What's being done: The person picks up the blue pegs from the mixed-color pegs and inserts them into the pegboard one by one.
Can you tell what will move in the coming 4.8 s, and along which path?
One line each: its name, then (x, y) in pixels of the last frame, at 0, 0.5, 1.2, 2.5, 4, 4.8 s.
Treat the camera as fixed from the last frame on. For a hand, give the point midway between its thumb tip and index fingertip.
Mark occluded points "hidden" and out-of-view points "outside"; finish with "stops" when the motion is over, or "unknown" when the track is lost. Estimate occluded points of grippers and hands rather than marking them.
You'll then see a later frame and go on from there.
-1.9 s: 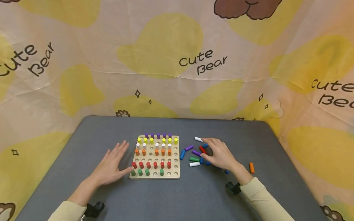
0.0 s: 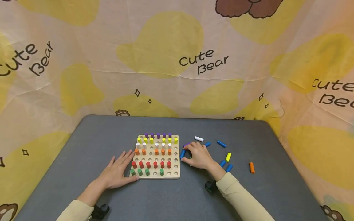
blue peg: (183, 154) (183, 153) (183, 150) (177, 146) (152, 149) (141, 153)
right hand: (181, 155) (180, 155) (180, 151) (173, 147) (149, 149) (138, 153)

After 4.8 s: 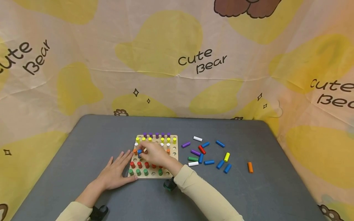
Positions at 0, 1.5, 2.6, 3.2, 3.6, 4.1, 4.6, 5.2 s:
blue peg: (139, 153) (134, 156) stops
right hand: (136, 152) (130, 157) (131, 153) (139, 149) (154, 149) (174, 148) (189, 151) (197, 157)

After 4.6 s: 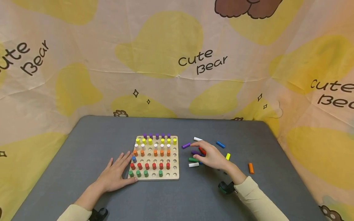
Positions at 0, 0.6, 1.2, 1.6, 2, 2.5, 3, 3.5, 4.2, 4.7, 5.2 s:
blue peg: (202, 159) (202, 159) (203, 160) (202, 159) (201, 157) (201, 156) (200, 151) (191, 146) (179, 147) (168, 147) (156, 148)
right hand: (190, 152) (197, 159) (200, 161) (199, 160) (198, 158) (198, 157) (196, 152) (188, 148) (175, 148) (164, 149) (152, 149)

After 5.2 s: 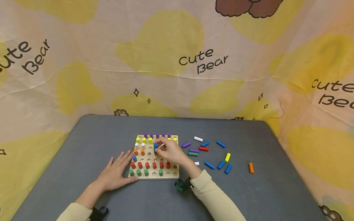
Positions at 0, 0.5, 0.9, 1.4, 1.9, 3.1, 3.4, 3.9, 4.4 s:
blue peg: (156, 147) (147, 152) (143, 155) (141, 157) stops
right hand: (152, 148) (142, 152) (139, 155) (138, 157) (138, 157) (149, 148) (157, 146) (179, 143) (194, 149)

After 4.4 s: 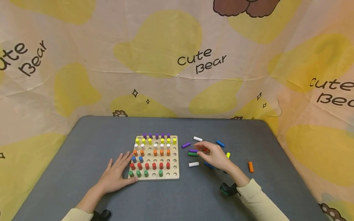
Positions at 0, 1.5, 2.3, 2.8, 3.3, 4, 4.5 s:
blue peg: (209, 166) (209, 164) (208, 163) (206, 160) (202, 158) (192, 153) (184, 150)
right hand: (194, 149) (204, 164) (205, 164) (202, 161) (199, 160) (188, 155) (181, 151)

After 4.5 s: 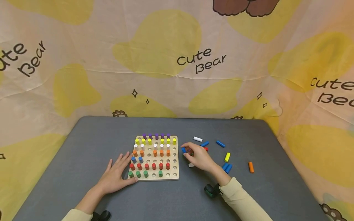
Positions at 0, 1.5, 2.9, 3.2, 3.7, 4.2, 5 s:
blue peg: (184, 150) (158, 153) (147, 157) stops
right hand: (180, 151) (154, 154) (144, 158) (144, 158) (144, 159) (144, 158) (160, 150)

